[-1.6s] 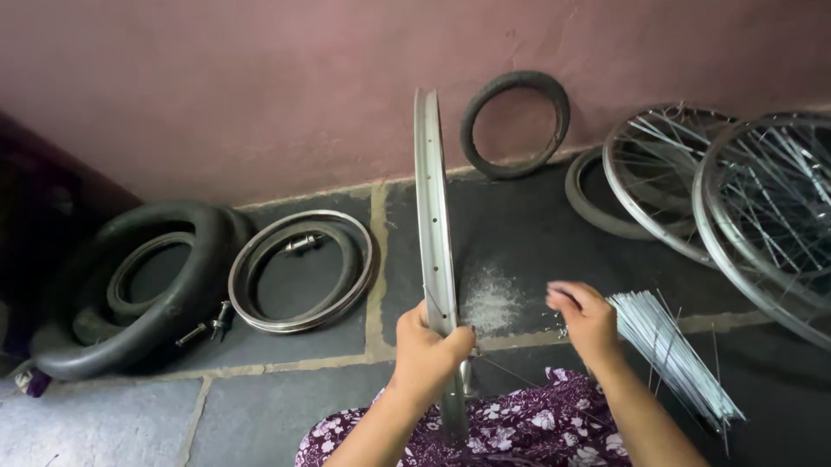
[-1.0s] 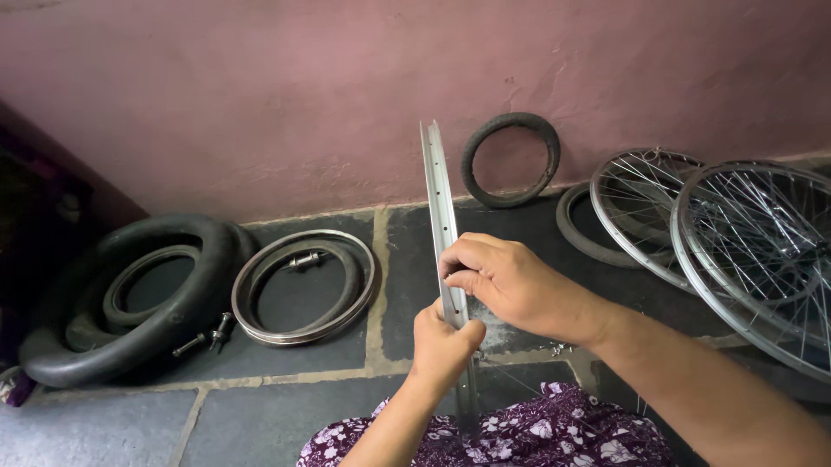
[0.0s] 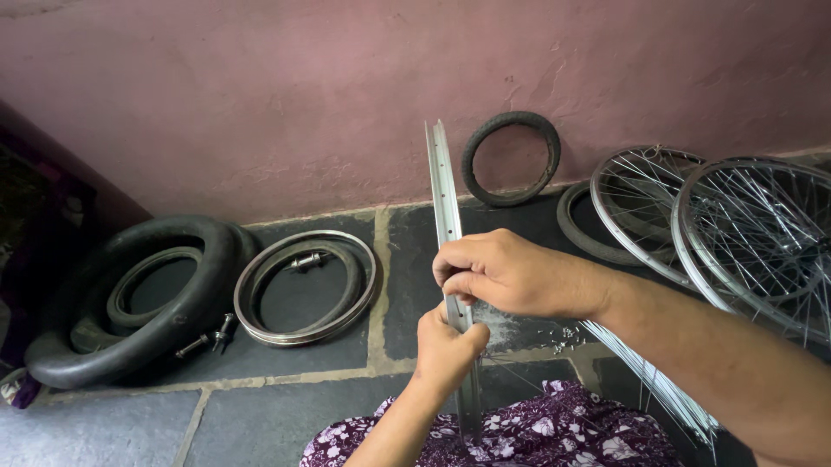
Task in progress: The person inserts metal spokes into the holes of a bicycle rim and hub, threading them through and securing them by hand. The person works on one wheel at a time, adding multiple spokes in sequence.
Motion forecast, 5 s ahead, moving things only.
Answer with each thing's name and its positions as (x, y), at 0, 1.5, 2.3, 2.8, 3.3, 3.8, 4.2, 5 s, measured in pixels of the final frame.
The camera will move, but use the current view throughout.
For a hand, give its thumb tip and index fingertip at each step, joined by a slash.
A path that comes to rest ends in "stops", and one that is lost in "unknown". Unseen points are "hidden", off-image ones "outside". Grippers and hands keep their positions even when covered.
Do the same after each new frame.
silver bicycle rim: (452, 253) (447, 246) (450, 244) (451, 251) (418, 271) (439, 265) (434, 263) (434, 246)
steel wheel hub with axle: hidden hidden hidden (491, 363) (465, 362) (491, 355) (473, 359) (477, 338)
thin metal spoke: hidden hidden hidden hidden (414, 279) (437, 264) (430, 271) (434, 247)
left hand: (479, 327)/(476, 324) (476, 325)/(476, 327) (479, 326)/(478, 325) (482, 329)/(482, 324) (434, 296)/(433, 297) (457, 285)/(458, 283) (457, 293)/(455, 298) (454, 263)/(453, 267)
right hand: (452, 286)/(448, 287) (434, 298)/(463, 280) (439, 299)/(470, 283) (470, 305)/(503, 296) (539, 420)/(525, 377) (488, 357)/(495, 345) (481, 351)/(487, 349) (477, 334)/(487, 331)

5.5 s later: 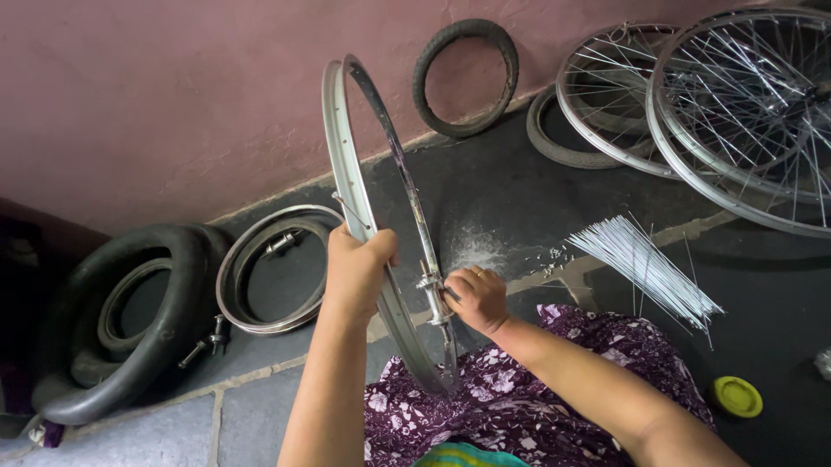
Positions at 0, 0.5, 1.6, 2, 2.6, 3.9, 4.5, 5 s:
silver bicycle rim: (361, 223) (351, 226) (349, 218) (354, 220) (341, 189) (391, 242) (414, 254) (390, 249)
steel wheel hub with axle: (434, 297) (433, 292) (429, 289) (431, 286) (436, 285) (426, 290) (449, 261) (423, 257)
thin metal spoke: (361, 226) (352, 230) (353, 224) (362, 234) hidden hidden (436, 216) hidden
thin metal spoke: hidden hidden (504, 275) (496, 272) hidden (474, 324) (494, 335) (443, 316)
left hand: (390, 239)/(391, 246) (381, 239)/(383, 244) (382, 233)/(381, 237) (387, 242)/(389, 247) (367, 200)/(368, 203) (419, 267)/(402, 216) (444, 302)/(409, 240) (425, 302)/(396, 251)
right hand: (444, 288)/(448, 283) (442, 278)/(451, 278) (435, 290)/(448, 278) (432, 275)/(437, 268) (464, 279)/(467, 277) (495, 354)/(478, 331) (511, 358)/(499, 368) (463, 372)/(444, 360)

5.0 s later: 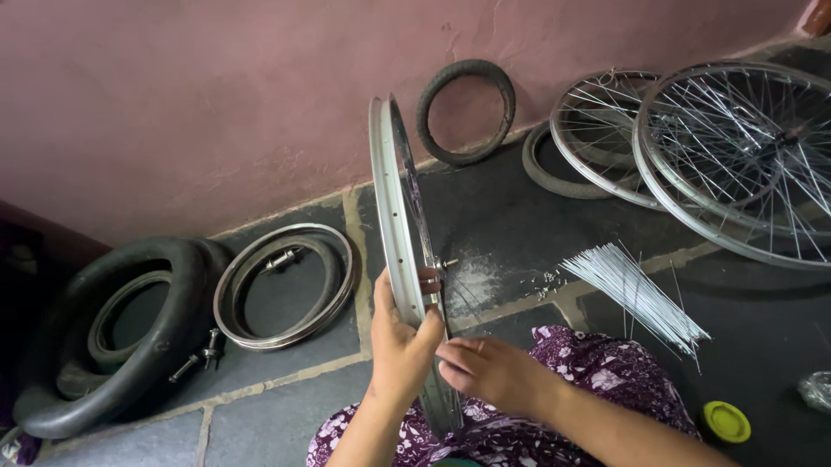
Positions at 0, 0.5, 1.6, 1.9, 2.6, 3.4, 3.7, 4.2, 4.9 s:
silver bicycle rim: (403, 259) (398, 253) (421, 254) (411, 256) (396, 262) (403, 264) (398, 265) (364, 258) (356, 236)
steel wheel hub with axle: (432, 269) (429, 267) (436, 281) (438, 284) (422, 270) (435, 263) (439, 282) (451, 283) (454, 273)
thin metal spoke: (447, 327) (452, 294) hidden hidden hidden hidden hidden (408, 317) (410, 312)
left hand: (433, 309)/(408, 262) (436, 325)/(408, 278) (468, 362)/(459, 325) (467, 369)/(459, 335) (436, 319)/(407, 272) (447, 336)/(415, 309) (439, 342)/(416, 304) (420, 355)/(410, 325) (418, 352)/(407, 320)
right hand: (465, 380)/(448, 367) (467, 325)/(459, 314) (472, 319)/(464, 312) (464, 319)/(458, 313) (461, 306)/(450, 298) (439, 306)/(430, 295) (430, 315)/(432, 305) (480, 287)/(483, 272) (576, 277)/(576, 269)

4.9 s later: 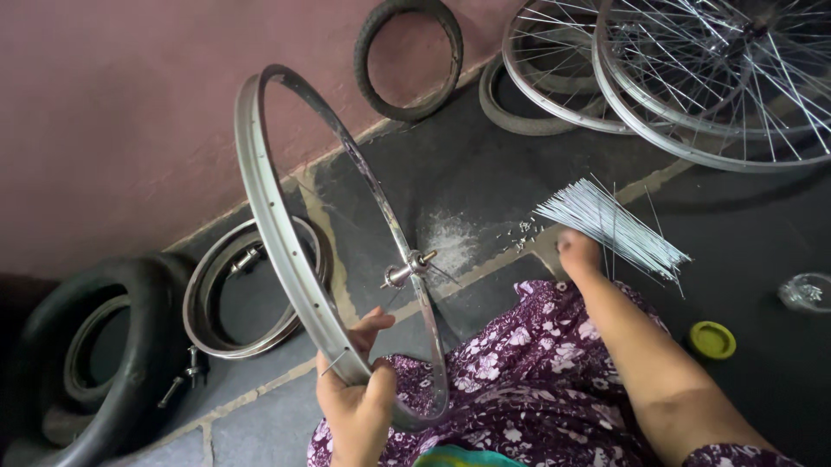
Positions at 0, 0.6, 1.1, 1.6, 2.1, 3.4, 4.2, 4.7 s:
silver bicycle rim: (286, 253) (316, 229) (356, 199) (377, 216) (370, 232) (360, 238) stops
steel wheel hub with axle: (408, 270) (415, 244) (410, 247) (420, 260) (415, 278) stops
thin metal spoke: (351, 223) (368, 208) (383, 195) hidden hidden hidden hidden hidden
left hand: (382, 366)/(363, 335) (392, 350)/(382, 314) (410, 333)/(408, 288) (435, 327)/(421, 290) (433, 336)/(412, 295) (430, 340)/(412, 311) (429, 349)/(406, 312) (430, 348)/(406, 316)
right hand: (548, 229)/(547, 221) (504, 231)/(509, 232) (508, 206)/(506, 202) (441, 286)/(433, 271) (391, 350)/(370, 352) (388, 376)/(357, 369) (383, 401)/(380, 348) (381, 377)/(362, 352)

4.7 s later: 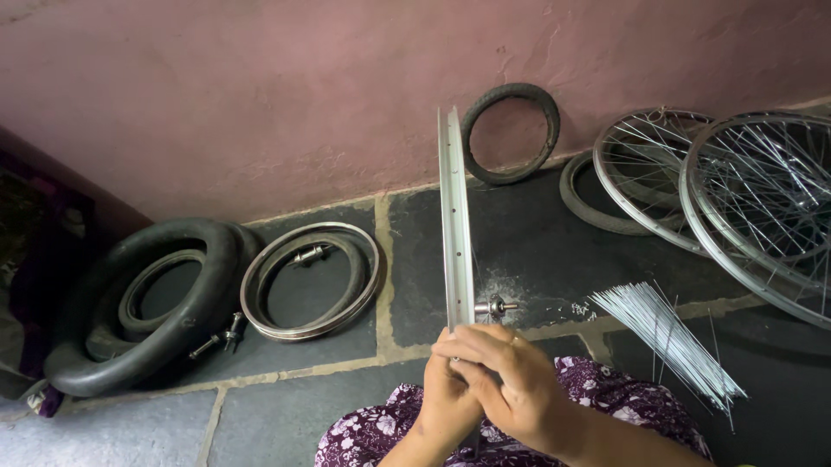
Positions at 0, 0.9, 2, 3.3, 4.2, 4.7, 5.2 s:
silver bicycle rim: (457, 259) (448, 258) (427, 261) (445, 222) (436, 267) (430, 278) (432, 269)
steel wheel hub with axle: (488, 307) (493, 303) (493, 304) (472, 236) (451, 274) (454, 277) (460, 272)
thin metal spoke: hidden hidden hidden (482, 299) (463, 304) (456, 309) (458, 297)
left hand: (488, 374)/(476, 337) (489, 372)/(479, 343) (467, 383)/(464, 337) (466, 328)/(460, 305) (478, 367)/(462, 328) (465, 369)/(446, 341) (471, 370)/(458, 310)
right hand: (459, 370)/(465, 337) (440, 363)/(459, 347) (488, 341)/(490, 321) (486, 339)/(478, 341) (481, 323)/(464, 326) (449, 310)/(444, 317) (458, 322)/(447, 324)

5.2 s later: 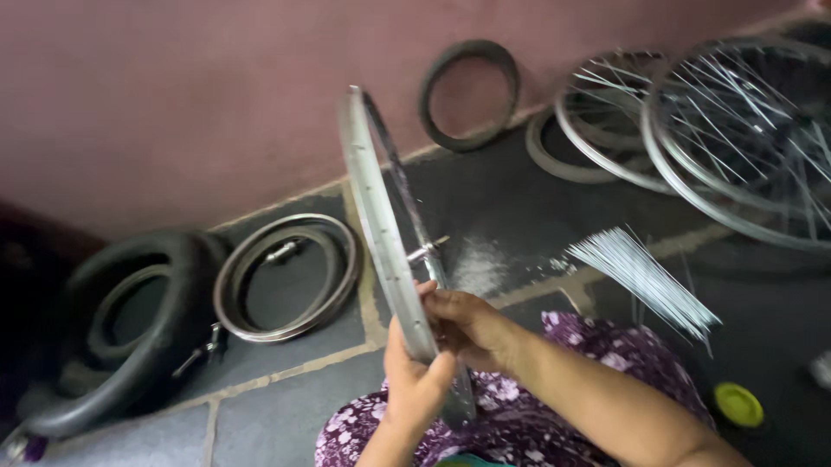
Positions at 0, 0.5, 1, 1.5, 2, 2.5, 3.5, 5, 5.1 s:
silver bicycle rim: (392, 253) (354, 220) (348, 209) (370, 217) (396, 222) (397, 244) (413, 248) (405, 244) (406, 244)
steel wheel hub with axle: (422, 252) (433, 229) (438, 217) (440, 223) (424, 220) (421, 246) (393, 271) (418, 257) (418, 257)
thin metal spoke: (426, 277) (427, 264) (429, 254) (435, 267) hidden hidden hidden hidden hidden
left hand: (445, 350)/(425, 291) (431, 341)/(421, 307) (426, 334)/(417, 311) (437, 347)/(433, 311) (447, 321)/(441, 285) (451, 335)/(437, 301) (471, 349)/(444, 314) (471, 361)/(447, 324) (475, 357)/(449, 325)
right hand: (428, 302)/(418, 305) (569, 247)/(563, 241) (574, 256)/(575, 251) (573, 255)/(576, 250) (565, 231)/(567, 220) (439, 320)/(431, 310) (442, 368)/(417, 352) (436, 375)/(426, 356) (439, 372)/(429, 358)

